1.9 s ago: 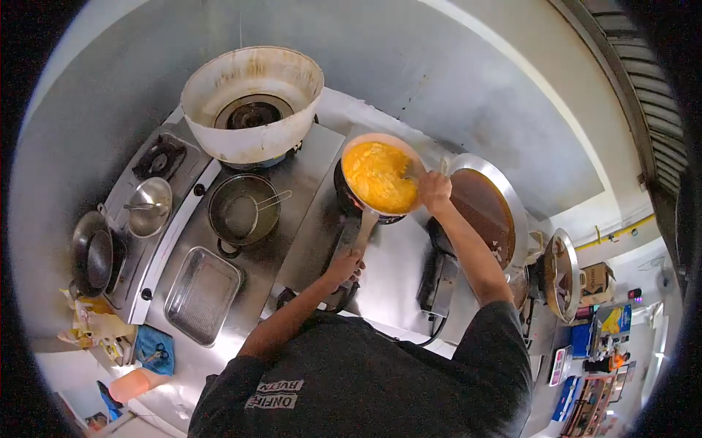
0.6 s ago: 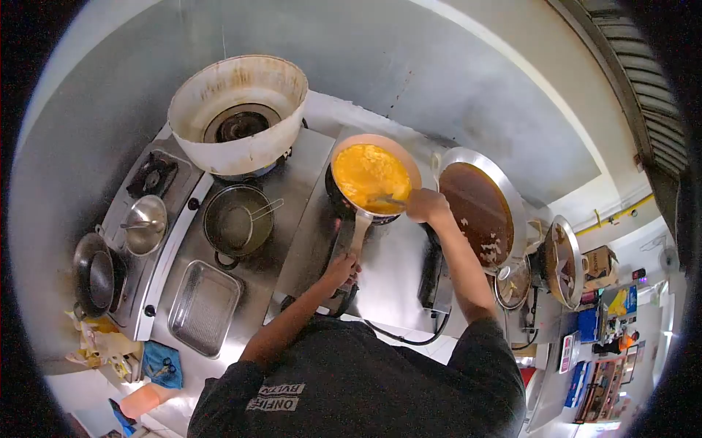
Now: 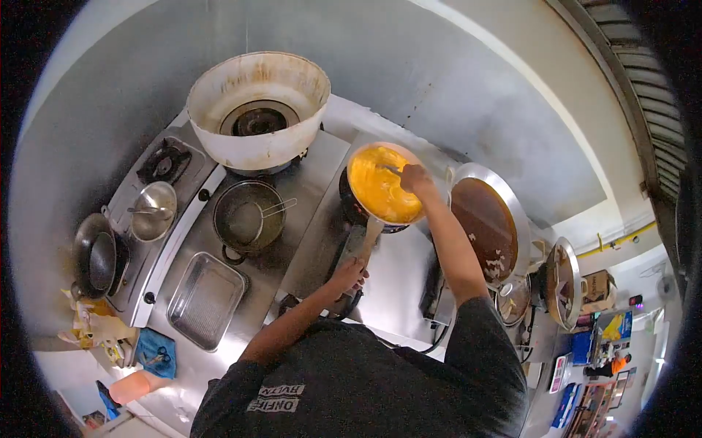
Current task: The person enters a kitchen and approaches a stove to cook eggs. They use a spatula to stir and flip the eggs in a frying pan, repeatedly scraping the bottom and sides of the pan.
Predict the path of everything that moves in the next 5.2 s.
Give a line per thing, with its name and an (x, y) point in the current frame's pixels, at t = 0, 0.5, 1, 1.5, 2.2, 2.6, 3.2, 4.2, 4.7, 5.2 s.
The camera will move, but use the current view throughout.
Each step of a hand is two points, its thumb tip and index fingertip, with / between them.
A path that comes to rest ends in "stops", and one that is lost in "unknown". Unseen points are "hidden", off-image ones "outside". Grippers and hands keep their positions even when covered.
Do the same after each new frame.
gray slotted spatula: (393, 170) (409, 199) (384, 190) (402, 168) (409, 202) (401, 180) (404, 171) (398, 177) (425, 182) (412, 172)
right hand: (406, 176)/(408, 175) (437, 193)/(441, 190) (405, 195)/(406, 193) (423, 167)/(427, 165) (431, 203)/(435, 201) (423, 176)/(423, 173) (427, 166)/(431, 162) (415, 176)/(416, 174) (442, 180)/(445, 178) (424, 174)/(426, 173)

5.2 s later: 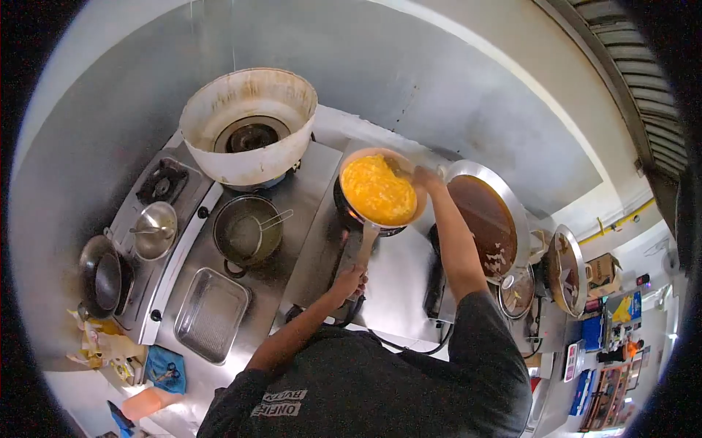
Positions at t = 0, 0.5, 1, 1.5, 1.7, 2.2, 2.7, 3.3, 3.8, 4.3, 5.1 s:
gray slotted spatula: (404, 174) (377, 193) (387, 209) (380, 179) (383, 173) (410, 189) (415, 204) (387, 169) (389, 188) (382, 206) (404, 186)
right hand: (415, 175)/(418, 174) (397, 191)/(398, 192) (408, 213)/(408, 214) (396, 179)/(397, 178) (400, 170)/(400, 167) (436, 179)/(442, 173) (431, 205)/(433, 200) (408, 172)/(411, 173) (417, 188)/(419, 186) (411, 208)/(416, 216) (426, 192)/(432, 192)

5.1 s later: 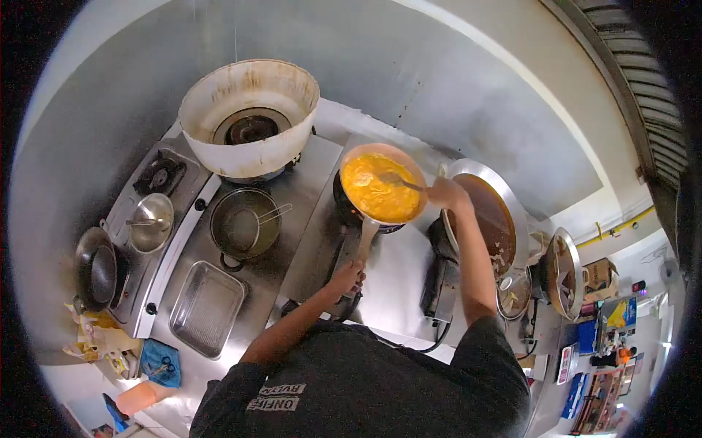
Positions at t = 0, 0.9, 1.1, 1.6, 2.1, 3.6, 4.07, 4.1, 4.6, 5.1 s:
gray slotted spatula: (405, 183) (383, 173) (387, 165) (412, 216) (397, 193) (371, 175) (407, 168) (408, 170) (410, 212) (405, 175)
right hand: (428, 190)/(433, 190) (399, 175)/(400, 173) (404, 167)/(405, 165) (439, 203)/(443, 197) (417, 197)/(419, 194) (385, 189)/(390, 201) (428, 184)/(433, 184) (432, 185)/(438, 186) (425, 200)/(427, 197) (421, 179)/(422, 179)

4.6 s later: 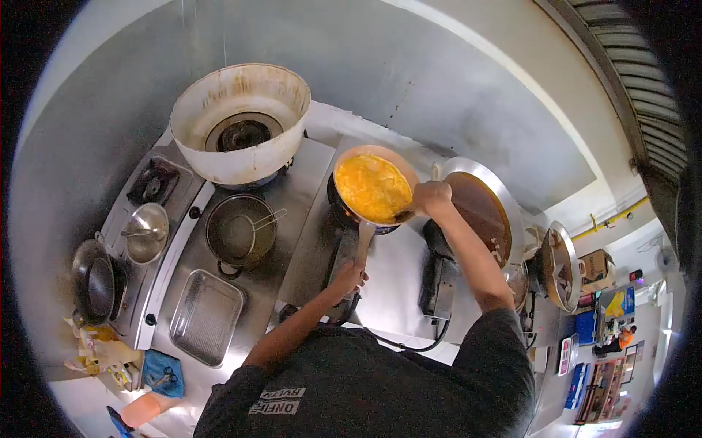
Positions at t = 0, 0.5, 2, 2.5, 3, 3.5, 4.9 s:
gray slotted spatula: (406, 212) (399, 176) (390, 198) (393, 175) (412, 215) (401, 176) (370, 175)
right hand: (421, 201)/(422, 197) (415, 179)/(416, 179) (405, 206)/(407, 205) (413, 170)/(417, 167) (432, 209)/(434, 205) (415, 188)/(416, 189) (382, 188)/(380, 198)

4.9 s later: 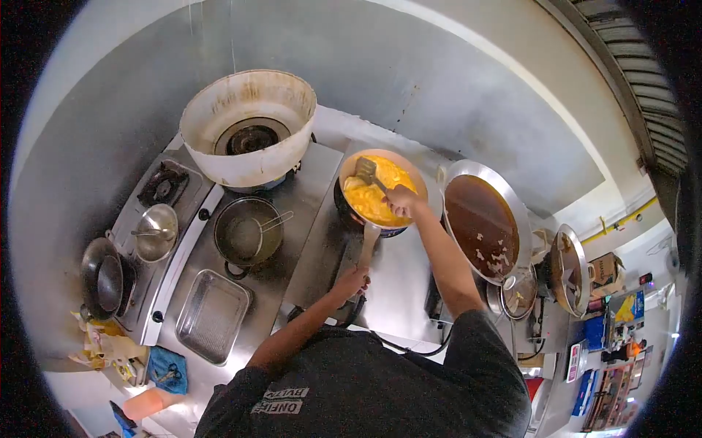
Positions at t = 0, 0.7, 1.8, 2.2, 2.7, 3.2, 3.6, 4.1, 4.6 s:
gray slotted spatula: (374, 178) (398, 224) (406, 201) (403, 203) (395, 174) (412, 216) (413, 184) (383, 175) (401, 215)
right hand: (387, 191)/(385, 201) (425, 224)/(429, 222) (437, 191)/(439, 190) (419, 203)/(421, 200) (413, 168)/(415, 164) (432, 206)/(433, 200) (425, 195)/(425, 195) (408, 185)/(407, 182) (431, 205)/(434, 206)

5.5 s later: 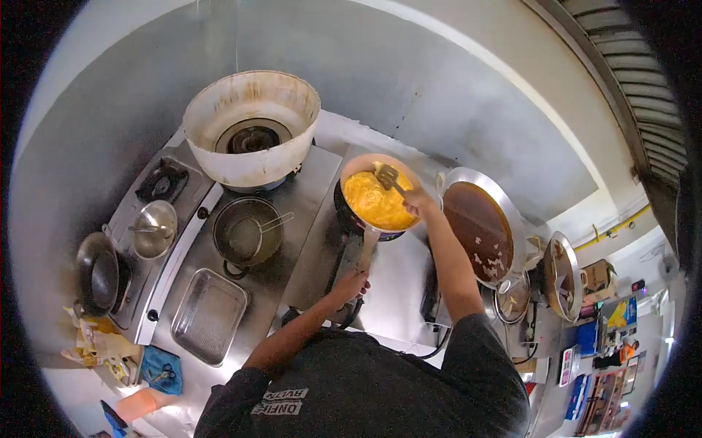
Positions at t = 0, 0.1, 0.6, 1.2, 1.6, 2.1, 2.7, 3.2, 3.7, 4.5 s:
gray slotted spatula: (395, 184) (405, 187) (392, 223) (391, 178) (416, 216) (401, 190) (424, 195) (387, 173) (401, 221) (397, 240)
left hand: (368, 271)/(367, 277) (367, 271)/(366, 277) (368, 273)/(367, 279) (365, 271)/(364, 278) (365, 272)/(365, 278) (366, 273)/(366, 279) (364, 273)/(364, 279) (362, 277)/(359, 284) (337, 301)/(336, 308) (345, 310)/(342, 311)
right hand: (403, 187)/(405, 194) (419, 193)/(420, 198) (412, 221)/(416, 218) (405, 178)/(407, 174) (443, 204)/(446, 204) (418, 189)/(420, 189) (440, 197)/(443, 195) (400, 171)/(407, 171) (413, 229)/(415, 231) (398, 269)/(403, 265)

